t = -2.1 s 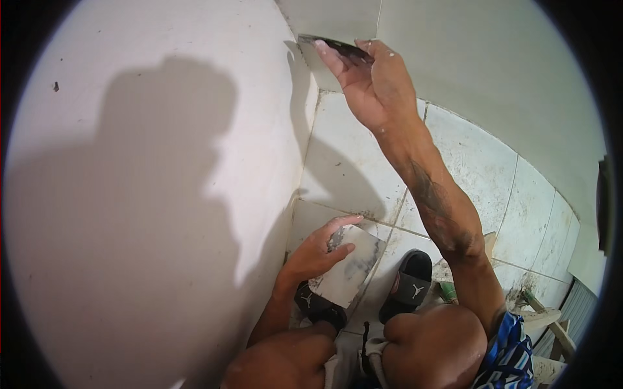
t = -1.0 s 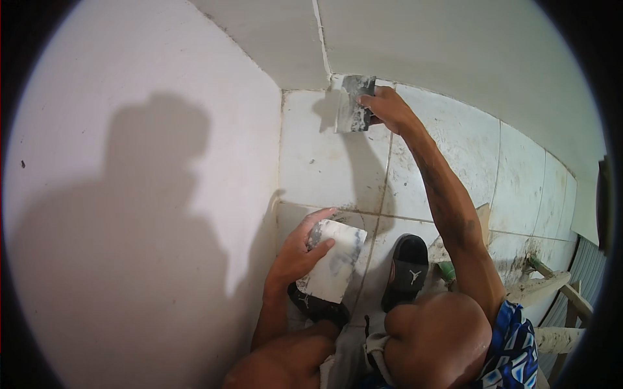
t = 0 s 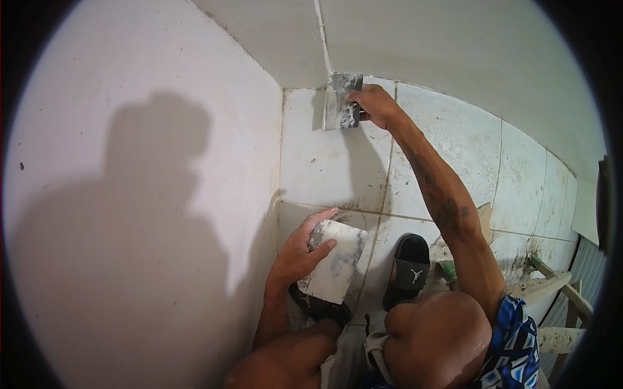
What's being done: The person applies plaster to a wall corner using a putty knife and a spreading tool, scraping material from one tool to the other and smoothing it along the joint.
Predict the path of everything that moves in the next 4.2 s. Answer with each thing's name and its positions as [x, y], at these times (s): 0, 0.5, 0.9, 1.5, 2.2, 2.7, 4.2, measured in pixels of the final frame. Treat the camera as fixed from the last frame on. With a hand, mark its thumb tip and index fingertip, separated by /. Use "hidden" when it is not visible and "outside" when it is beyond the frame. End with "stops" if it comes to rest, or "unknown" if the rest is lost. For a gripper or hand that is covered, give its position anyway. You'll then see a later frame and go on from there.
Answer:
dark steel scraper blade: [343, 101] [347, 95] [350, 88] [372, 62] [350, 180] [382, 127] [359, 185]
white plaster-covered scraper blade: [334, 262] [335, 261] [334, 255] [327, 240] [303, 201] [302, 205] [301, 210]
left hand: [331, 242]/[331, 212] [334, 242]/[332, 211] [331, 238]/[317, 201] [321, 222]/[316, 207] [280, 188]/[294, 173] [277, 194]/[286, 182] [282, 198]/[290, 183]
right hand: [347, 94]/[345, 99] [351, 87]/[347, 92] [356, 79]/[352, 86] [388, 61]/[388, 68] [382, 190]/[339, 188] [391, 130]/[386, 132] [387, 193]/[352, 186]

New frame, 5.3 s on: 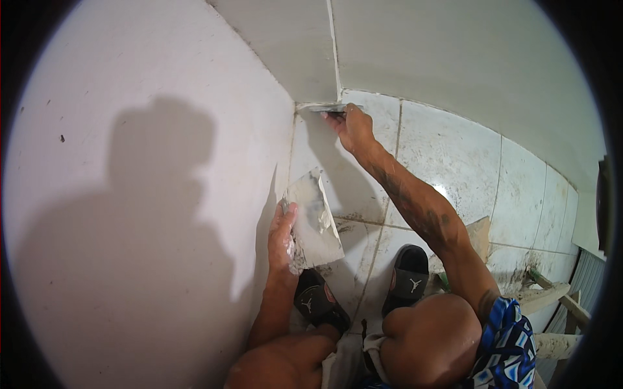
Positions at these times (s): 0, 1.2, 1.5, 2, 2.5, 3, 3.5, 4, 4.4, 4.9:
dark steel scraper blade: [333, 109] [371, 113] [392, 118] [334, 225] [378, 167] [365, 218] [343, 211] [343, 179] [356, 168] [357, 167]
white plaster-covered scraper blade: [313, 221] [312, 215] [309, 215] [302, 200] [303, 207] [297, 194] [311, 195] [306, 199] [318, 222] [320, 225]
left hand: [292, 207]/[298, 193] [288, 204]/[296, 188] [289, 203]/[299, 188] [290, 199]/[309, 188] [268, 195]/[270, 180] [280, 205]/[263, 193] [311, 210]/[294, 194] [306, 211]/[296, 194] [302, 213]/[296, 204] [300, 214]/[295, 205]
right hand: [345, 106]/[335, 102] [441, 124]/[402, 109] [421, 115]/[404, 105] [363, 241]/[323, 241] [402, 188]/[385, 165] [369, 221]/[375, 211] [347, 207]/[352, 197] [351, 170]/[344, 168] [365, 155]/[354, 154] [367, 152]/[360, 153]

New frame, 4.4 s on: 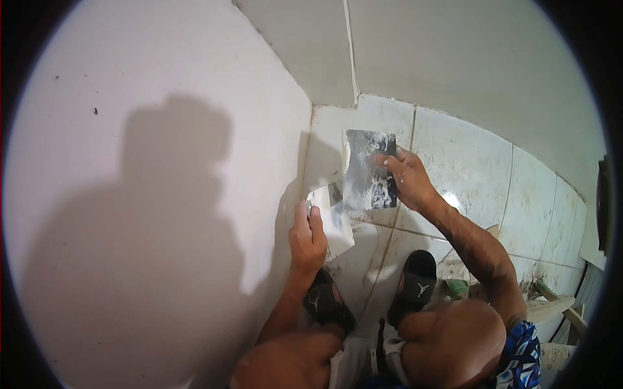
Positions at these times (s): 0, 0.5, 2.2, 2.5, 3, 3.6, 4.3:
dark steel scraper blade: [370, 169] [370, 167] [366, 163] [358, 160] [346, 152] [363, 154] [357, 150]
white plaster-covered scraper blade: [331, 220] [332, 222] [331, 227] [329, 230] [328, 233] [340, 231] [340, 231]
left hand: [315, 210]/[310, 201] [314, 211]/[309, 202] [309, 213]/[307, 208] [305, 214]/[306, 209] [306, 219]/[312, 217] [315, 216]/[319, 210] [315, 216]/[320, 211]
right hand: [379, 157]/[368, 155] [381, 154]/[374, 154] [379, 149]/[371, 151] [366, 149]/[359, 147] [359, 143]/[351, 141] [373, 146]/[365, 143] [374, 140]/[366, 139]

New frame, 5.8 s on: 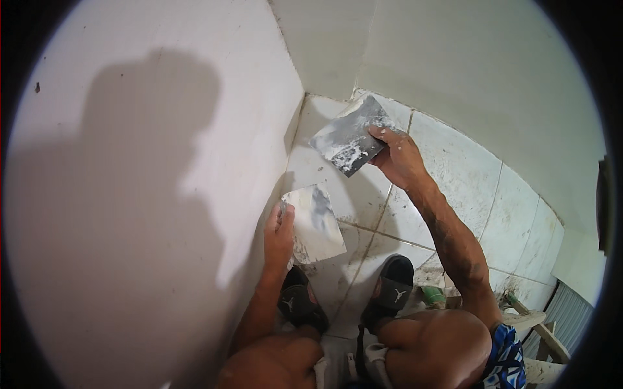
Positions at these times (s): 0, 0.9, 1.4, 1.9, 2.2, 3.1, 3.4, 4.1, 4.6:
dark steel scraper blade: [351, 135] [388, 167] [377, 187] [376, 177] [381, 145] [339, 102] [336, 91] [353, 91] [332, 98]
white plaster-covered scraper blade: [313, 225] [311, 194] [309, 185] [333, 195] [318, 199] [315, 209] stops
left hand: [288, 206]/[291, 202] [284, 177]/[289, 162] [296, 198]/[276, 171] [321, 209]/[328, 198] [309, 216]/[308, 198] [306, 217]/[300, 197] [304, 219]/[299, 199] stops
right hand: [374, 128]/[363, 129] [407, 183]/[385, 170] [400, 179]/[384, 184] [404, 167]/[397, 176] [408, 148]/[395, 143] [349, 103]/[337, 97] [354, 89]/[341, 82] [380, 97]/[363, 89] [351, 98]/[340, 89]

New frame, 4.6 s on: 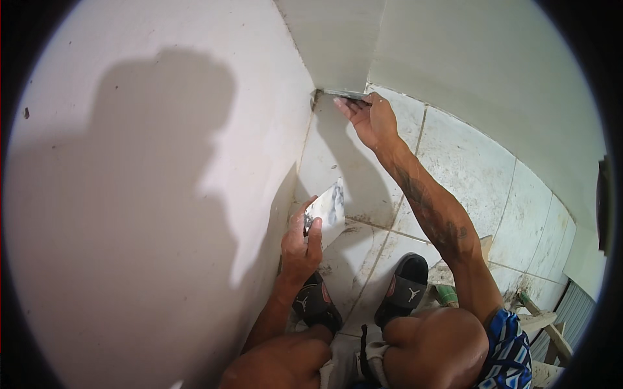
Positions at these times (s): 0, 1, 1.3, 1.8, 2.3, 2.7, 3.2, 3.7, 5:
dark steel scraper blade: [345, 96] [377, 90] [354, 108] [341, 92] [337, 51] [374, 3] [530, 72] [545, 107] [490, 97]
white plaster-covered scraper blade: [326, 214] [326, 213] [324, 215] [325, 215] [323, 214] [319, 215] [323, 215] [316, 225] [321, 225]
left hand: [316, 222]/[310, 201] [315, 222]/[308, 200] [315, 222]/[307, 200] [314, 223]/[307, 201] [314, 223]/[305, 201] [312, 223]/[303, 200] [305, 216]/[299, 198] [298, 218]/[286, 197] [297, 217]/[285, 199]
right hand: [364, 95]/[352, 87] [405, 106]/[392, 96] [363, 113]/[353, 105] [356, 93]/[344, 85] [368, 50]/[346, 41] [440, 24]/[384, 7] [550, 104]/[535, 75] [560, 141]/[556, 114] [490, 111]/[487, 103]

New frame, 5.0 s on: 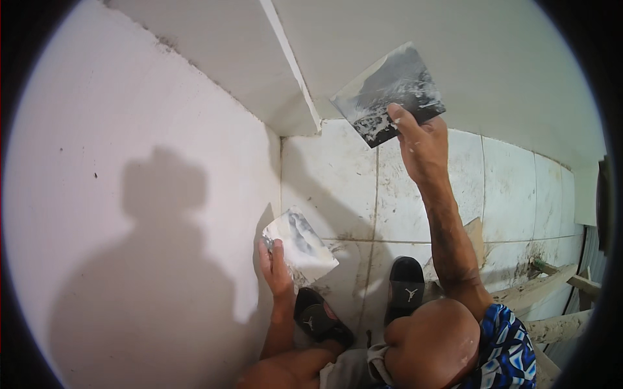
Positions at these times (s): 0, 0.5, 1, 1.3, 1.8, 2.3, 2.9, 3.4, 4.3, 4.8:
dark steel scraper blade: [389, 95] [338, 161] [304, 247] [323, 226] [343, 188] [316, 205] [342, 127] [321, 111] [297, 133] [317, 112]
white plaster-covered scraper blade: [300, 247] [301, 240] [266, 214] [276, 230] [275, 221] [282, 230] [285, 231] [283, 237] stops
left hand: [276, 244]/[268, 233] [278, 233]/[279, 221] [261, 223]/[271, 209] [264, 226]/[266, 208] [251, 219]/[238, 202] [263, 224]/[249, 208] [266, 228]/[253, 214] [264, 232]/[254, 220] [266, 228]/[261, 217] [263, 232]/[255, 222]
right hand: [392, 107]/[391, 102] [347, 179]/[331, 166] [328, 264]/[292, 262] [347, 235]/[313, 235] [366, 197]/[338, 183] [339, 222]/[309, 210] [352, 137]/[348, 130] [331, 119]/[324, 107] [317, 153]/[301, 126] [328, 125]/[320, 110]

